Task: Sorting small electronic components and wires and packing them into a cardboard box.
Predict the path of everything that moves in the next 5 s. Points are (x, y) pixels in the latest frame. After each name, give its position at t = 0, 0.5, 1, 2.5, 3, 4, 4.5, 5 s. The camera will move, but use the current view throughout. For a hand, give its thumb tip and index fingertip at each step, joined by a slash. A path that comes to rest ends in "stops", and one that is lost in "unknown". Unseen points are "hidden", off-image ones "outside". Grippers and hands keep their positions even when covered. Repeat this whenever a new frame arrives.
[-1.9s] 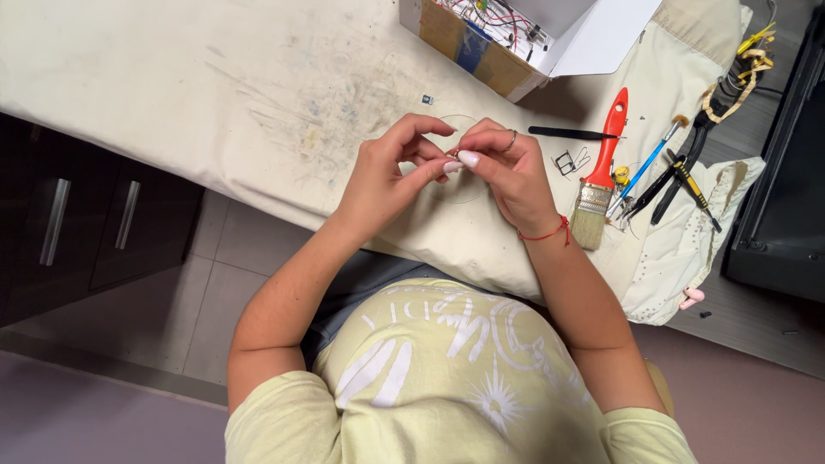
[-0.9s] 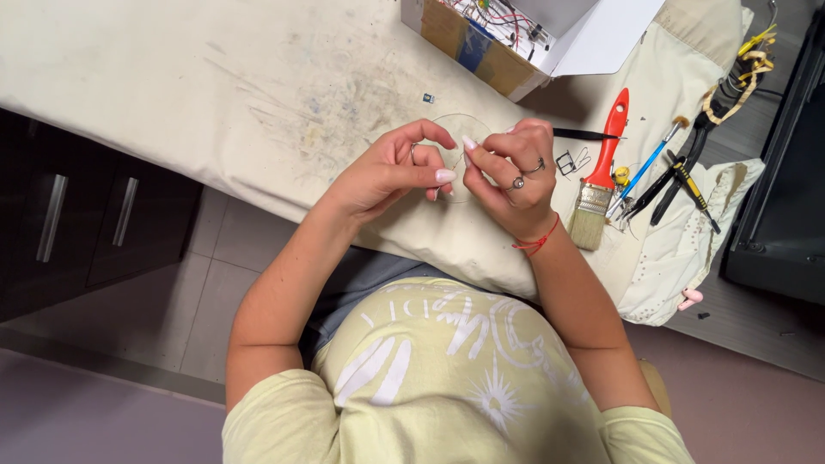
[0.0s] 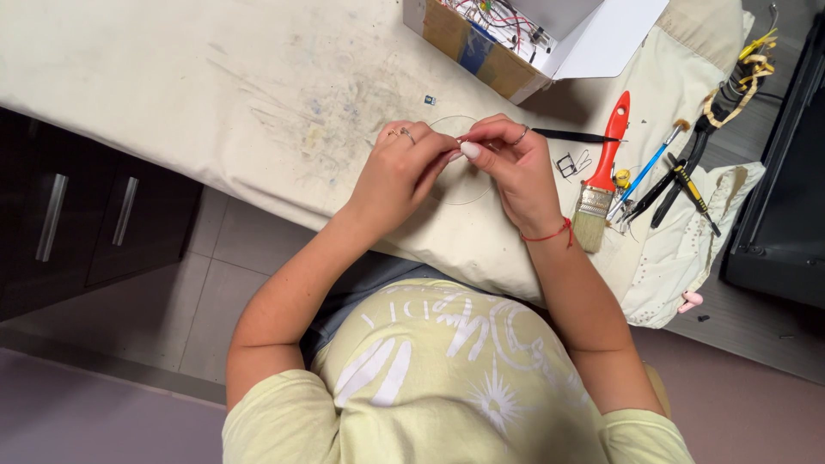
left hand: (453, 153)/(457, 147) (448, 155)/(445, 155) (441, 147)/(446, 154) (457, 164)/(461, 165) (456, 166)/(453, 170) (453, 171)/(459, 171) (460, 168)/(457, 163) (456, 164)/(452, 166)

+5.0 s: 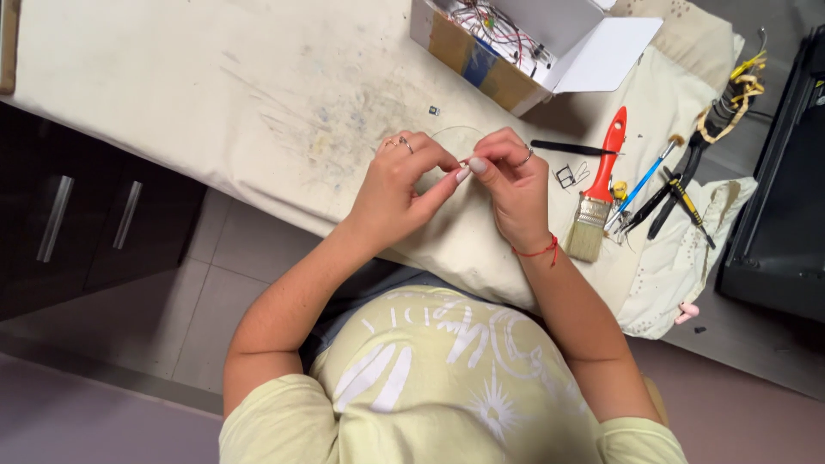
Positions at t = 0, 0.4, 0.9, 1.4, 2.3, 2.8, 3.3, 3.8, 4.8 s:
white cardboard box: (514, 49) (514, 49) (514, 49) (514, 49) (514, 49) (514, 49) (514, 49) (524, 32) (505, 37)
small wire-legged component: (465, 162) (463, 167) (465, 161) (464, 162) (425, 137) (468, 156) (445, 125) (495, 5) hidden
thin metal wire piece: hidden hidden hidden hidden (509, 135) (481, 145) (524, 124) (469, 140) (485, 134)
left hand: (460, 171)/(456, 173) (459, 171)/(449, 177) (457, 169)/(452, 171) (455, 168)/(460, 165) (413, 142)/(419, 137) (454, 163)/(458, 159) (432, 131)/(439, 127) (470, 15)/(487, 7) (491, 74)/(502, 39)
right hand: (472, 157)/(472, 160) (470, 157)/(469, 165) (475, 153)/(470, 158) (472, 154)/(472, 153) (529, 122)/(529, 129) (477, 149)/(481, 152) (530, 125)/(529, 128) (469, 146)/(471, 146) (486, 144)/(489, 141)

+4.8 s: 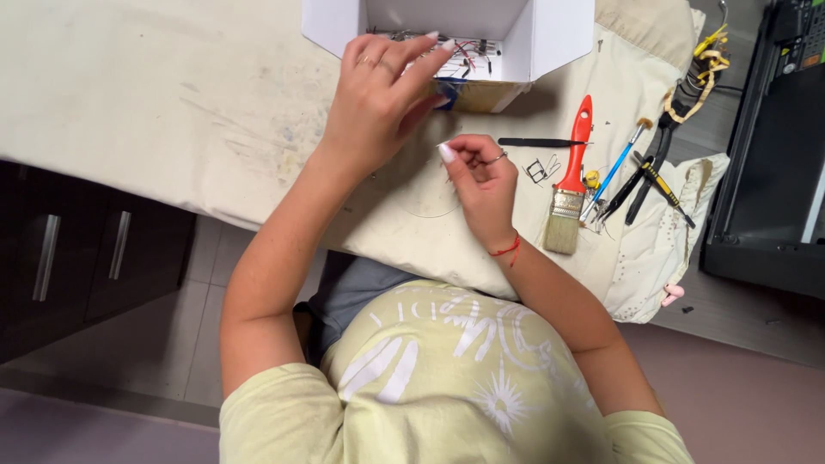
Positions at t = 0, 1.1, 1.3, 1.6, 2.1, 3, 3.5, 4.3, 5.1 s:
thin metal wire piece: (445, 143) (444, 139) (446, 140) (443, 142) (442, 140) (444, 131) (440, 133) (449, 131) (501, 197)
left hand: (441, 84)/(443, 52) (383, 135)/(381, 129) (378, 139)/(376, 135) (380, 142)/(382, 136) (374, 144)/(372, 139) (469, 29)/(486, 36) (467, 11)/outside (373, 181)/(374, 175) (497, 200)/(496, 195)
right hand: (446, 153)/(449, 149) (446, 146)/(448, 141) (446, 146)/(448, 142) (444, 149)/(448, 144) (443, 145)/(447, 143) (447, 137)/(449, 139) (440, 140)/(442, 141) (450, 138)/(452, 134) (493, 205)/(498, 198)

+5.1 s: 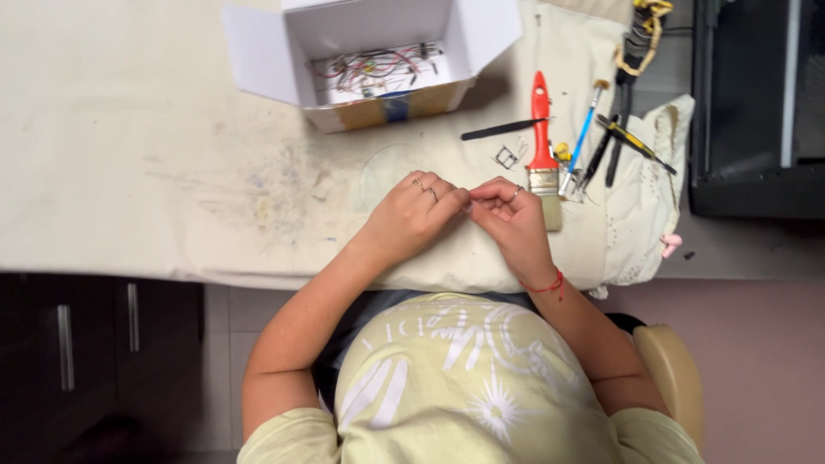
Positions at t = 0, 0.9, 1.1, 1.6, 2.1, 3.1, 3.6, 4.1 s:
red-handled paintbrush: (543, 153) (543, 153) (543, 155) (664, 78) (620, 42) stops
thin-leaded resistor: hidden hidden hidden hidden hidden (535, 220) (459, 190) (419, 190)
left hand: (464, 201)/(463, 196) (495, 201)/(482, 200) (495, 203)/(482, 205) (505, 212)/(488, 213) (504, 212)/(488, 212) (519, 217)/(533, 208) (444, 204)/(449, 192) (403, 198)/(404, 185)
right hand: (465, 204)/(468, 195) (535, 200)/(567, 207) (533, 202)/(564, 218) (668, 115)/(702, 126) (631, 115)/(641, 102) (542, 227)/(539, 219) (466, 195)/(471, 170) (438, 182)/(445, 185)

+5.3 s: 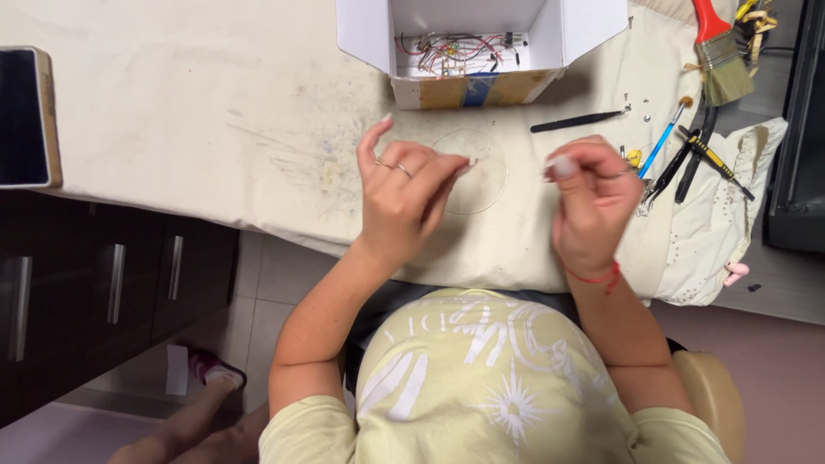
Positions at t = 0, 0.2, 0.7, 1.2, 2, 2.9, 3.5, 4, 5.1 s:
thin-leaded resistor: (474, 160) (496, 85) hidden hidden hidden hidden hidden hidden hidden
thin-leaded resistor: hidden hidden hidden hidden (621, 214) (599, 158) outside hidden hidden
left hand: (463, 163)/(463, 161) (467, 94)/(489, 87) (519, 5)/(517, 2) (603, 161)/(607, 159) (581, 163)/(582, 161) (585, 148)/(582, 149) (490, 0)/(499, 1) (525, 33)/(543, 3) (545, 91)/(557, 80)
right hand: (559, 154)/(557, 162) (613, 166)/(609, 170) (736, 200)/(721, 192) (669, 204)/(676, 179) (632, 223)/(639, 220) (614, 158)/(613, 169) (579, 170)/(580, 172) (707, 187)/(716, 155) (576, 166)/(582, 170)

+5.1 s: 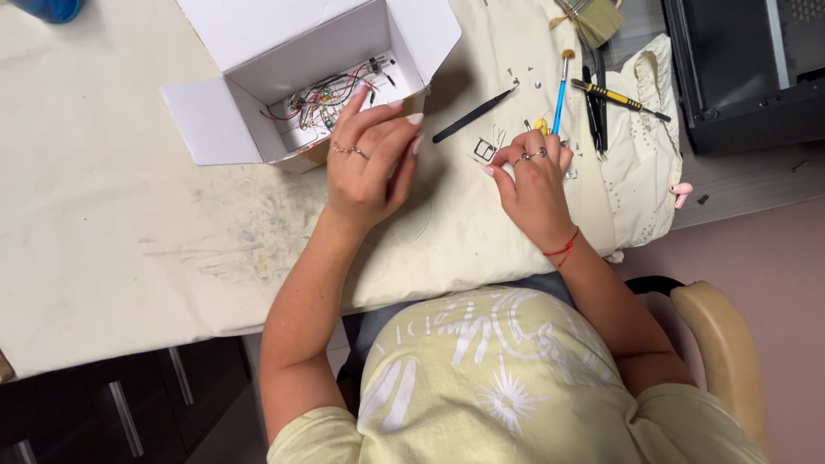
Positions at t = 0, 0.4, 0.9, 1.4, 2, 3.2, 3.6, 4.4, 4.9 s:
tiny wire-legged component: hidden hidden hidden hidden hidden hidden (606, 153) (488, 185) (493, 189)
left hand: (408, 140)/(415, 126) (478, 175)/(477, 172) (473, 170)/(472, 173) (464, 168)/(463, 172) (287, 103)/(307, 67) (405, 128)/(420, 118) (423, 140)/(437, 129) (478, 180)/(477, 176) (482, 190)/(487, 185)
right hand: (489, 165)/(497, 167) (494, 177)/(503, 179) (490, 176)/(490, 177) (496, 176)/(493, 182) (633, 138)/(627, 137) (570, 166)/(572, 164) (612, 168)/(612, 157) (503, 186)/(495, 184) (501, 190)/(499, 186)

